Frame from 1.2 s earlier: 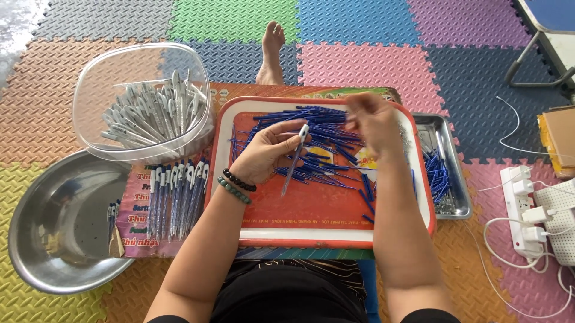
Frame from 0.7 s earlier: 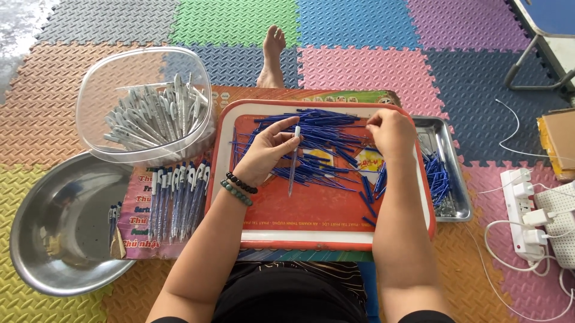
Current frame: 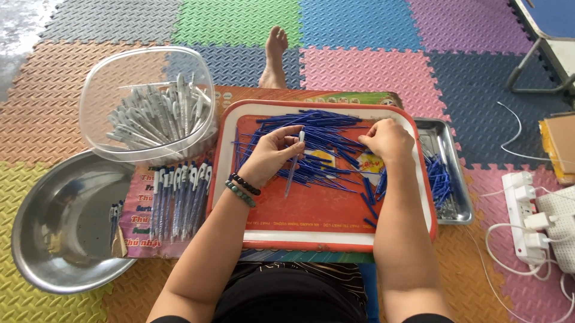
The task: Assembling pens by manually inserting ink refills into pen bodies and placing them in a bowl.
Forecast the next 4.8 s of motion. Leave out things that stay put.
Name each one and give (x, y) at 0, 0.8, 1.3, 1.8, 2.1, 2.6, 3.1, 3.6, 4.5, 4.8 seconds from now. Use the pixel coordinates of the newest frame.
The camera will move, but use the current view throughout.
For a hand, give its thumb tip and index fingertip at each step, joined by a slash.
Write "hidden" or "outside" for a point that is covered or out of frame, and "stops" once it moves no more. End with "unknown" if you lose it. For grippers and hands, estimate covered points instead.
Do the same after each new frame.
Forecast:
clear pen with white clip: hidden hidden hidden hidden hidden (301, 140) (307, 151) (302, 146) (305, 149) (309, 151)
left hand: (303, 143)/(299, 127) (173, 182)/(164, 168) (164, 156)/(158, 153) (153, 124)/(142, 133) (137, 106)/(130, 97) (305, 128)/(305, 114) (312, 147)/(312, 130) (306, 138)/(306, 122) (306, 140)/(311, 130) (309, 144)/(316, 133)
right hand: (364, 139)/(367, 142) (373, 129)/(374, 127) (359, 134)/(359, 133) (361, 129)/(365, 131) (358, 121)/(359, 118) (335, 120)/(339, 117) (323, 115)/(330, 114) (320, 118)/(322, 119) (368, 94)/(381, 83) (370, 94)/(380, 85)

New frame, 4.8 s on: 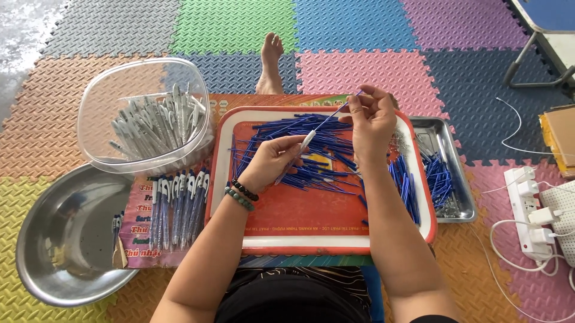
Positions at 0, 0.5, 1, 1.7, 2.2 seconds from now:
clear pen with white clip: (297, 154) (297, 155) (292, 151) (284, 149) (286, 148)
blue ink refill: (338, 109) (328, 116) (297, 143) hidden hidden
left hand: (297, 148)/(304, 137) (298, 148)/(305, 137) (292, 141)/(298, 129) (280, 136)/(278, 109) (281, 139)/(283, 114)
right hand: (354, 96)/(364, 86) (339, 101)/(347, 92) (310, 117)/(308, 122) (316, 166)/(311, 161) (319, 156)/(313, 147)

